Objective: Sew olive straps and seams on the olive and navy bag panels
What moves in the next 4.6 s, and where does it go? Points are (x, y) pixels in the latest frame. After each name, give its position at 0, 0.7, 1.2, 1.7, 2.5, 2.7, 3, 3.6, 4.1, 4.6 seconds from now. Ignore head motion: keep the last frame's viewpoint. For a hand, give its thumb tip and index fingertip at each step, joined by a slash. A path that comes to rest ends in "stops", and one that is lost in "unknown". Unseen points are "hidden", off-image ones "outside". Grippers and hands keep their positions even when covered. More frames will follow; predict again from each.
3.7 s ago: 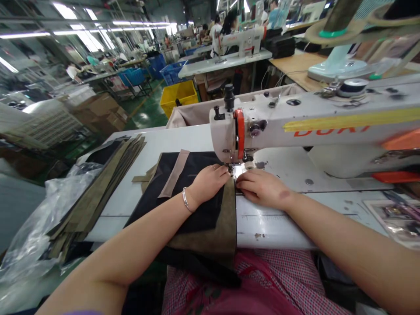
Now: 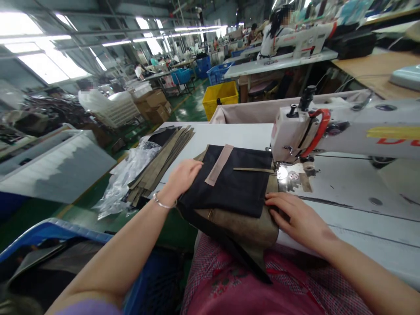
olive and navy bag panel: (231, 188) (231, 190) (234, 190) (236, 189) (233, 195) (234, 193) (237, 196) (236, 186) (239, 182) (239, 183)
left hand: (203, 173)/(205, 169) (193, 163)/(194, 160) (191, 170)/(196, 168) (186, 171)/(188, 175) (195, 183)/(178, 161) (237, 235)/(245, 204) (209, 167)/(216, 164) (207, 156)/(208, 156) stops
right hand: (273, 212)/(266, 205) (275, 215)/(269, 208) (277, 218)/(273, 207) (279, 219)/(273, 207) (276, 215)/(271, 207) (275, 213)/(265, 201) (273, 215)/(263, 204) (259, 194)/(253, 177) (262, 194)/(254, 180) (264, 192)/(255, 180)

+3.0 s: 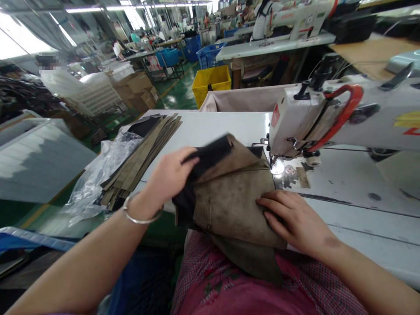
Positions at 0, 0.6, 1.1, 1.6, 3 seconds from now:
olive and navy bag panel: (230, 197) (229, 182) (232, 178) (232, 179) (280, 254)
left hand: (197, 163)/(204, 159) (196, 148)/(197, 148) (195, 148)/(195, 151) (196, 148)/(196, 149) (182, 160)/(189, 157)
right hand: (270, 215)/(259, 203) (254, 191)/(248, 173) (258, 192)/(249, 176) (260, 190)/(250, 176) (395, 212)/(373, 224)

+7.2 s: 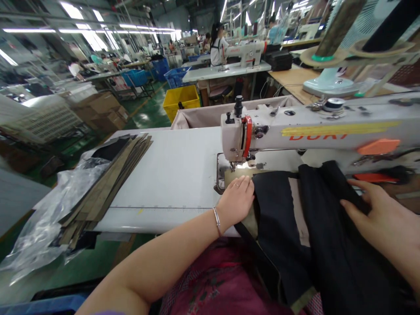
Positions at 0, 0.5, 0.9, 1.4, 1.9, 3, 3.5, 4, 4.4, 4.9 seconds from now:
olive and navy bag panel: (307, 223) (312, 226) (310, 227) (310, 227) (309, 232) (279, 223) (264, 222) (249, 221) (284, 223) (284, 219)
olive strap: hidden hidden hidden hidden hidden hidden hidden (124, 188) (219, 253) (237, 230)
left hand: (254, 197)/(255, 182) (259, 193)/(261, 190) (281, 223)/(275, 207) (258, 237)/(247, 218) (240, 262)/(240, 260) (246, 214)/(242, 187) (120, 182)/(114, 181) (134, 175)/(129, 182) (213, 213)/(215, 211) (220, 182)/(229, 175)
right hand: (343, 201)/(351, 182) (343, 199)/(353, 180) (340, 206)/(345, 197) (350, 194)/(353, 194) (355, 189)/(360, 190) (257, 218)/(246, 199) unknown

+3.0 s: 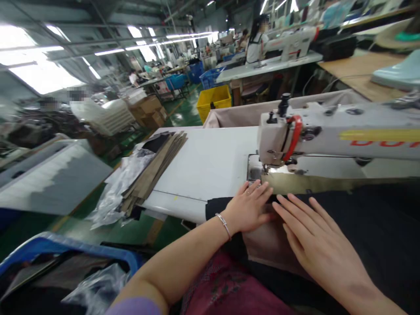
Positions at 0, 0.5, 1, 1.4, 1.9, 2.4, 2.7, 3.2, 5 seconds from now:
olive and navy bag panel: (322, 241) (302, 235) (283, 230) (331, 241) (330, 237) (327, 230) (320, 226) (319, 224) (337, 265)
olive strap: hidden hidden (170, 175) (263, 249) (272, 234) (289, 209) (282, 198) (281, 194) (296, 249)
left hand: (278, 221)/(275, 192) (162, 171)/(157, 169) (175, 166)/(171, 172) (243, 212)/(245, 211) (250, 184)/(261, 178) (263, 199)/(273, 192) (259, 196)/(270, 187) (261, 195)/(270, 185) (256, 251)/(259, 243)

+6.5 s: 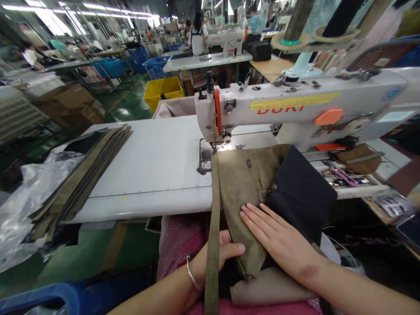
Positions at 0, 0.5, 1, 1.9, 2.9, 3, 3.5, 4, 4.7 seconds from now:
olive and navy bag panel: (272, 206) (274, 198) (270, 197) (265, 194) (266, 189) (264, 185) (260, 177) (258, 172) (261, 172)
olive strap: (214, 232) (215, 222) (205, 177) (210, 202) (213, 191) (213, 188) (213, 177) (213, 171) (202, 162)
left hand: (249, 250)/(256, 240) (227, 226)/(218, 211) (217, 186)/(222, 189) (220, 197)/(224, 192) (217, 204)/(224, 192) (217, 201)/(224, 189) (216, 185)/(222, 175) (214, 171)/(221, 163) (200, 200)/(205, 185)
right hand: (264, 233)/(243, 217) (258, 230)/(240, 220) (263, 240)/(236, 228) (261, 237)/(235, 228) unknown

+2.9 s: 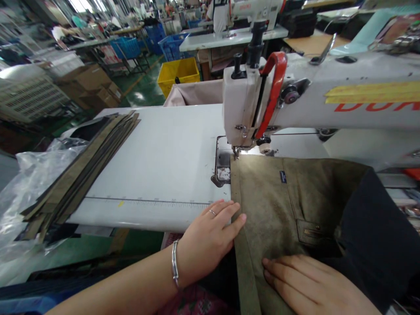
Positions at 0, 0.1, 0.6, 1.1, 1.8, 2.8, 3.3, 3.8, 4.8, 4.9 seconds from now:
olive and navy bag panel: (318, 232) (317, 226) (310, 211) (305, 201) (309, 200) (286, 203) (292, 200) (274, 233) (261, 225) (260, 230)
olive strap: (241, 241) (241, 235) (240, 211) (240, 197) (228, 189) (228, 189) (228, 189) (228, 189) (231, 170) (232, 181)
left hand: (236, 235)/(247, 218) (236, 229)/(246, 213) (235, 204)/(245, 191) (234, 182)/(243, 173) (214, 224)/(221, 205) (202, 166)/(208, 153) (269, 295)/(285, 268) (218, 288)/(212, 292) (228, 193)/(231, 186) (229, 194)/(230, 189)

